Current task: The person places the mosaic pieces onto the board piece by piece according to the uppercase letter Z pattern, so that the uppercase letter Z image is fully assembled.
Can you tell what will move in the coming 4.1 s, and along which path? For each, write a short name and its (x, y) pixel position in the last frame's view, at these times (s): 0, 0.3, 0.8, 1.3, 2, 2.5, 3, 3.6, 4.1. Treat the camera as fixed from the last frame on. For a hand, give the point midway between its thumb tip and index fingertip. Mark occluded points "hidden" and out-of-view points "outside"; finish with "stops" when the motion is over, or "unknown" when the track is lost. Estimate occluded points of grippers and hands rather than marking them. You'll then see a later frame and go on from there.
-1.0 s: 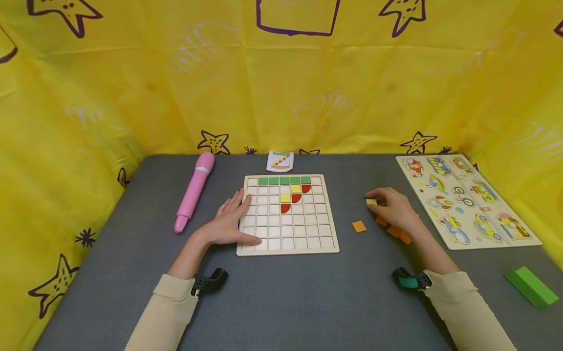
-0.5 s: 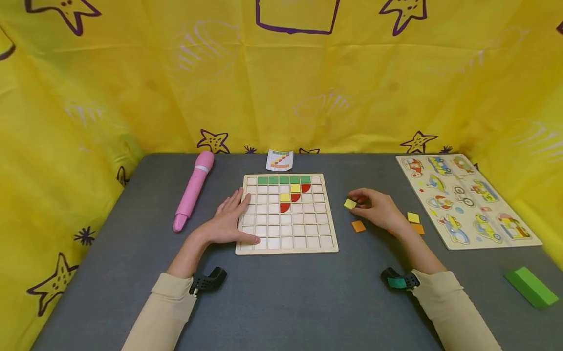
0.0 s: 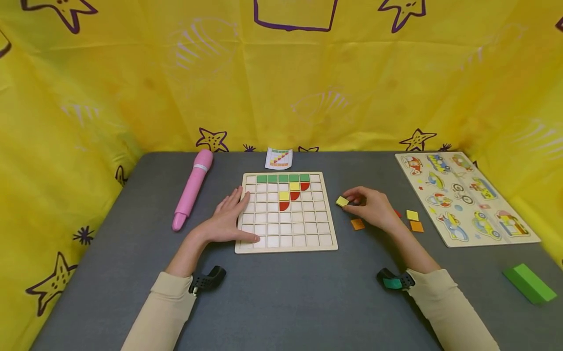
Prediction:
yellow square tile: (342, 202) (312, 203) (274, 206) stops
red quarter-circle tile: (398, 214) (398, 214) (398, 214) (398, 214) (394, 212) (392, 211) (385, 208) (346, 206) (297, 214)
right hand: (342, 202) (312, 206) (275, 210) (274, 208) (358, 214) (388, 213) (385, 211) (344, 207) (295, 219)

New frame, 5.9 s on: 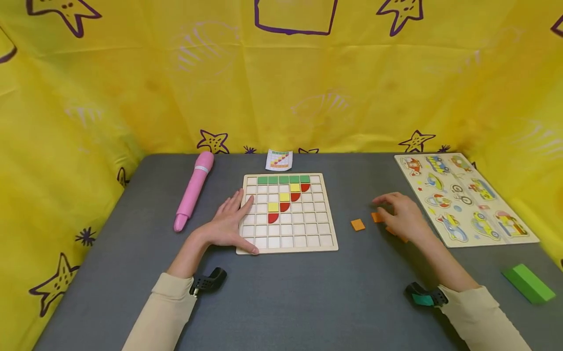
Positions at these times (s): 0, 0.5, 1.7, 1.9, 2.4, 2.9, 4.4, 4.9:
yellow square tile: (399, 211) (384, 205) (296, 208) (275, 213) (261, 218) stops
orange square tile: (416, 227) (416, 227) (416, 227) (416, 227) (416, 227) (416, 227) (391, 214) (356, 214)
right hand: (375, 207) (384, 207) (296, 213) (275, 217) (260, 219) (303, 217) (391, 216) (356, 216)

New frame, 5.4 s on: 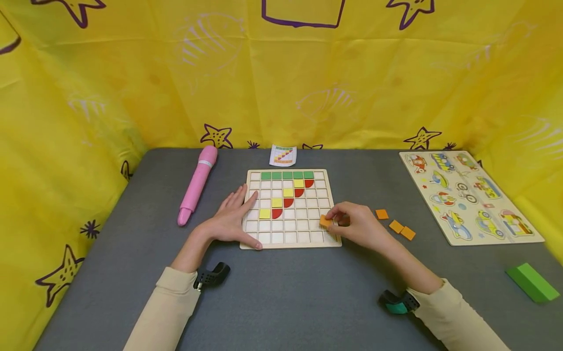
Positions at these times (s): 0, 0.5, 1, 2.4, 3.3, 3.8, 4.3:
orange square tile: (325, 221) (299, 225) (275, 227) (265, 225) stops
orange square tile: (361, 221) (361, 221) (361, 221) (361, 221) (361, 221) (360, 221) (340, 218)
right hand: (325, 225) (298, 230) (275, 232) (288, 225) (352, 222) (356, 222) (337, 220)

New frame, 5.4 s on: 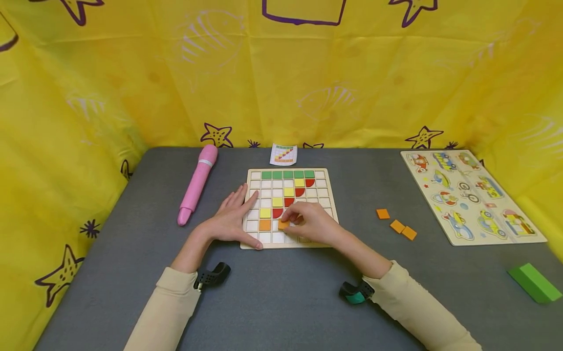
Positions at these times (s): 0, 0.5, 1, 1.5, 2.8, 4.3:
orange square tile: (383, 214) (383, 214) (383, 214) (383, 214) (371, 213) (301, 223)
right hand: (280, 228) (275, 229) (276, 228) (304, 223) (369, 213) (298, 225)

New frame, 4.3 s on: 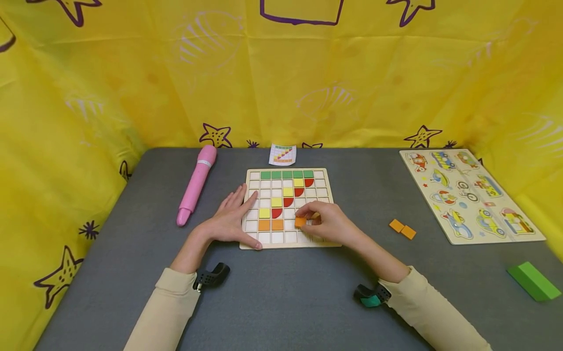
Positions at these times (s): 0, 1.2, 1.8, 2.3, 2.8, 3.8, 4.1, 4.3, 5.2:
orange square tile: (397, 225) (397, 225) (397, 225) (397, 225) (394, 225) (334, 220) (314, 221) (309, 222) (303, 224)
right hand: (297, 225) (309, 224) (356, 222) (383, 223) (386, 222) (326, 219) (305, 222) (301, 223) (307, 223)

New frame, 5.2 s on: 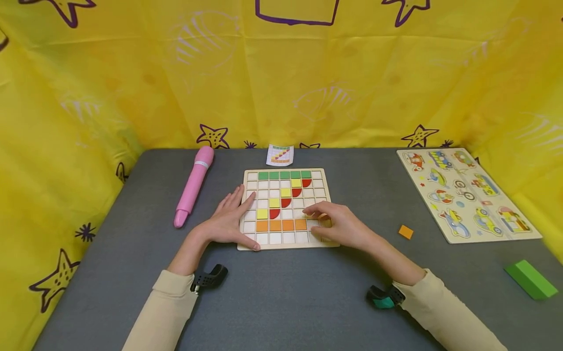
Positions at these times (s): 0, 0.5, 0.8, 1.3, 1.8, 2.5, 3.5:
orange square tile: (406, 231) (406, 231) (406, 231) (406, 231) (405, 231) (361, 223) (313, 224)
right hand: (305, 224) (340, 224) (361, 225) (391, 225) (398, 229) (354, 222) (306, 226)

